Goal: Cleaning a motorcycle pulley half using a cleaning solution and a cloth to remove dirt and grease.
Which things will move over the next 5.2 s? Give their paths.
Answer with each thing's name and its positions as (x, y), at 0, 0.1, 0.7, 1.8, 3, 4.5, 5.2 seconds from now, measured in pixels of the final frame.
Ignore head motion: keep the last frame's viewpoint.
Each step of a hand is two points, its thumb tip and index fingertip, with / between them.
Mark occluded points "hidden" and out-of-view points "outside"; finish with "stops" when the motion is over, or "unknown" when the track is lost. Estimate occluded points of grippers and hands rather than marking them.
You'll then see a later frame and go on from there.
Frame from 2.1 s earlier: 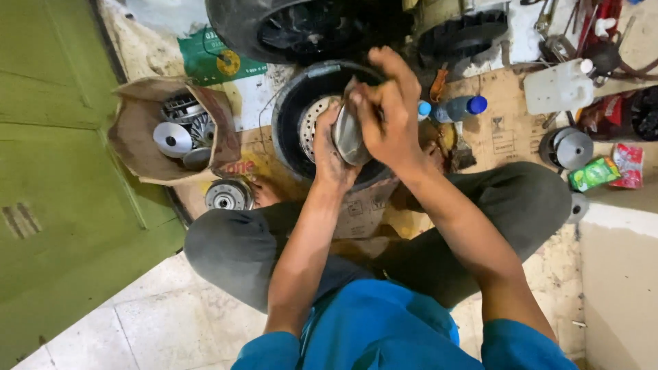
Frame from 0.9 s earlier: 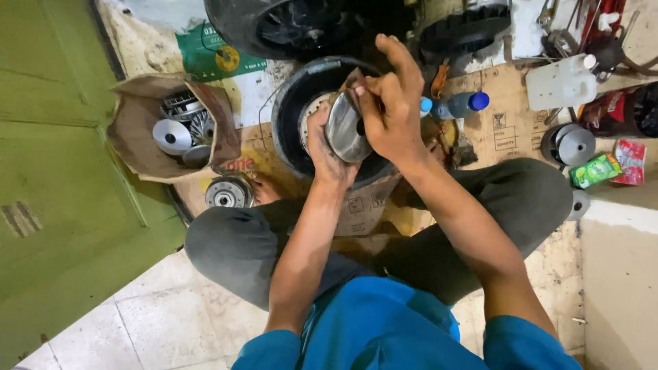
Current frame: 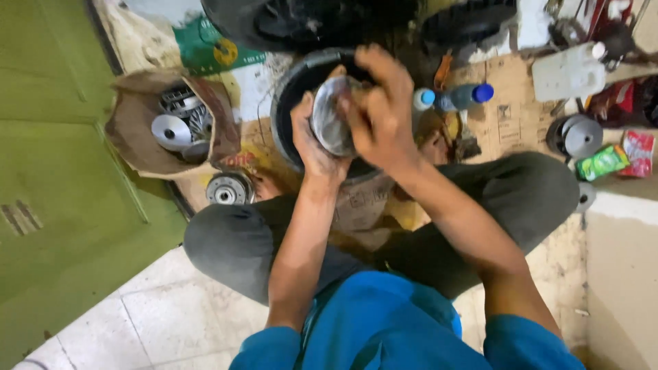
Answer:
silver metal pulley half: (338, 117) (337, 111) (341, 111) (349, 125) (350, 123) (347, 128) (344, 122)
small brown abrasive cloth: (347, 105) (322, 143) (326, 137) (351, 75) (356, 72) (353, 73) (347, 116)
left hand: (300, 90)/(329, 87) (311, 96)/(331, 77) (316, 101)/(349, 75) (325, 105)/(340, 102) (323, 104)/(341, 103) (318, 116)/(343, 92) (322, 118)/(319, 141)
right hand: (337, 108)/(351, 112) (335, 106)/(346, 107) (334, 134)/(338, 135) (357, 79)/(360, 78) (364, 82)/(366, 78) (359, 80)/(367, 86) (351, 115)/(350, 93)

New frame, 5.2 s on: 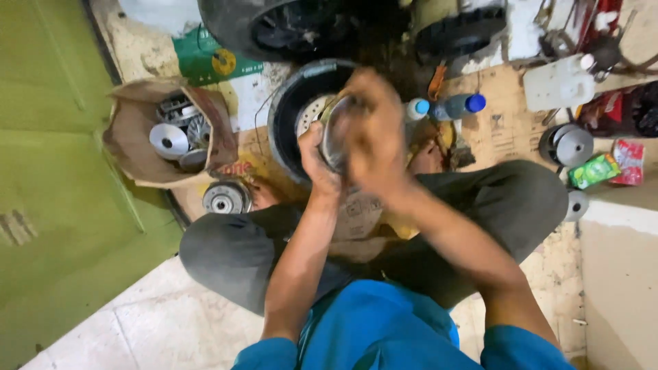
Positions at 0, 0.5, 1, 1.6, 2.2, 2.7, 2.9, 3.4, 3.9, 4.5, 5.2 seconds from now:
small brown abrasive cloth: (343, 125) (358, 81) (324, 151) (319, 152) (325, 159) (356, 79) (347, 107) (322, 146) (352, 86) (353, 87) (327, 154)
left hand: (319, 128)/(317, 150) (318, 127)/(346, 107) (313, 129)/(339, 114) (316, 127)/(340, 101) (313, 123)/(354, 96) (321, 118)/(349, 105) (313, 119)/(342, 108) (301, 123)/(332, 99) (316, 125)/(343, 104) (324, 124)/(352, 115) (315, 130)/(344, 104)
right hand: (347, 124)/(346, 103) (362, 89)/(360, 85) (326, 143)/(328, 136) (311, 152)/(325, 150) (332, 167)/(332, 156) (364, 89)/(361, 89) (342, 109)/(353, 117) (322, 150)/(332, 153) (359, 93)/(368, 100) (359, 91)/(371, 101) (335, 144)/(339, 146)

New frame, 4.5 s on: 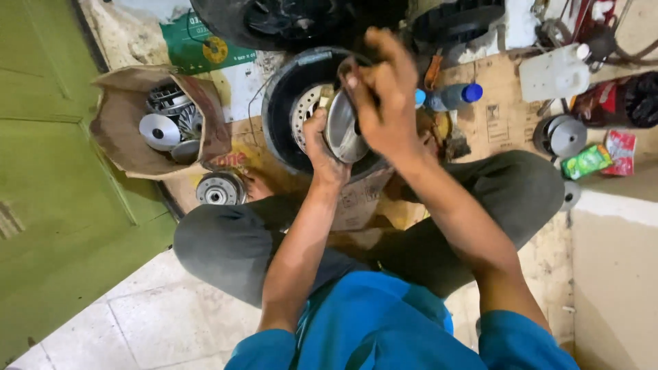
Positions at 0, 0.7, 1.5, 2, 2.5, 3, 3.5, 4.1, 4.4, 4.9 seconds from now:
silver metal pulley half: (347, 126) (336, 112) (322, 108) (336, 106) (340, 110) (344, 113) (347, 115) (348, 118) (344, 120) (334, 116)
small brown abrasive cloth: (349, 71) (322, 141) (385, 80) (372, 93) (379, 93) (356, 116) (369, 113) (351, 110) (352, 98) (328, 135)
left hand: (319, 111)/(348, 101) (310, 116)/(340, 89) (278, 114)/(308, 59) (281, 105)/(322, 56) (293, 89)/(338, 67) (301, 87)/(348, 60) (310, 87)/(350, 65) (325, 94)/(361, 84) (324, 101)/(347, 91) (316, 97)/(350, 72)
right hand: (355, 75)/(367, 86) (331, 130)/(335, 133) (386, 80)/(394, 84) (377, 95)/(381, 93) (377, 91)/(380, 81) (356, 114)/(365, 116) (375, 108)/(371, 111) (355, 102)/(363, 112) (354, 98)/(359, 107) (332, 131)/(341, 140)

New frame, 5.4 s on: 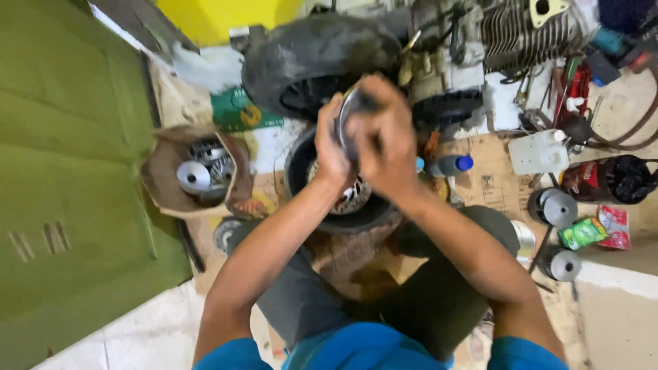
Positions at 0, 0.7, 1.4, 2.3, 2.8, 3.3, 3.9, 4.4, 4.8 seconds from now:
silver metal pulley half: (353, 121) (343, 120) (354, 116) (346, 116) (342, 120) (334, 117) (338, 114) (337, 122) (343, 118)
small brown abrasive cloth: (356, 123) (353, 101) (365, 77) (352, 87) (353, 81) (331, 120) (339, 110) (331, 127) (357, 95)
left hand: (334, 102)/(351, 104) (322, 101)/(342, 101) (334, 82)/(357, 85) (331, 95)/(350, 92) (324, 99)/(341, 102) (320, 95)/(340, 95) (315, 94)/(337, 94) (328, 101)/(358, 83) (322, 96)/(353, 76)
right hand: (352, 122)/(358, 130) (342, 113)/(346, 116) (366, 80)/(369, 90) (351, 89)/(354, 97) (354, 87)/(361, 59) (325, 115)/(326, 118) (335, 108)/(338, 112) (333, 126)/(334, 131) (360, 95)/(361, 101)

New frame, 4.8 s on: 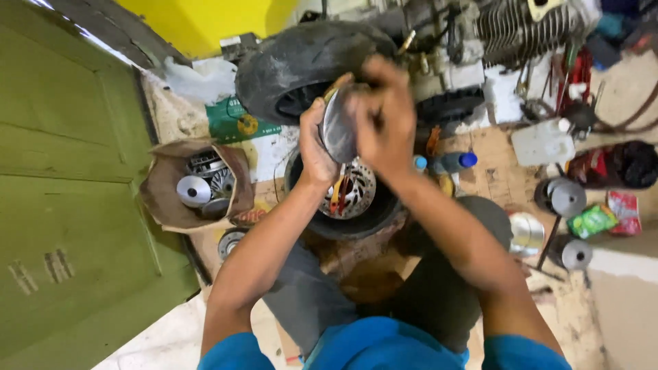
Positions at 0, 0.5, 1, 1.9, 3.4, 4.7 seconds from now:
silver metal pulley half: (341, 123) (331, 125) (341, 122) (342, 121) (342, 107) (342, 121)
small brown abrasive cloth: (355, 100) (324, 135) (353, 103) (343, 125) (367, 104) (337, 144)
left hand: (319, 102)/(349, 79) (315, 107)/(343, 82) (324, 109)/(345, 79) (321, 114)/(340, 83) (302, 97)/(349, 66) (322, 105)/(347, 108)
right hand: (359, 99)/(360, 106) (324, 133)/(332, 137) (350, 105)/(357, 64) (340, 126)/(339, 125) (366, 106)/(374, 101) (328, 138)/(337, 146)

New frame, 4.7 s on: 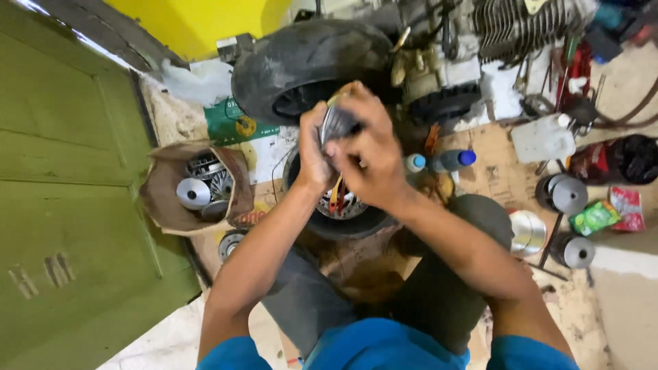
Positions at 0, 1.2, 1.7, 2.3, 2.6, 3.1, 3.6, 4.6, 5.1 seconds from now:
small brown abrasive cloth: (333, 148) (347, 116) (329, 150) (339, 122) (344, 118) (343, 101) (329, 143) (347, 87) (343, 107)
left hand: (318, 109)/(344, 112) (321, 106)/(326, 119) (303, 103)/(325, 113) (299, 97)/(336, 91) (295, 102)/(345, 93) (322, 105)/(347, 106) (318, 109)/(333, 122) (320, 107)/(344, 106) (318, 107)/(346, 103)
right hand: (323, 142)/(333, 150) (347, 118)/(351, 116) (329, 145)/(335, 146) (342, 118)/(345, 114) (345, 116)/(350, 120) (350, 106)/(352, 105) (332, 137)/(335, 137) (353, 95)/(353, 99) (349, 109)/(352, 108)

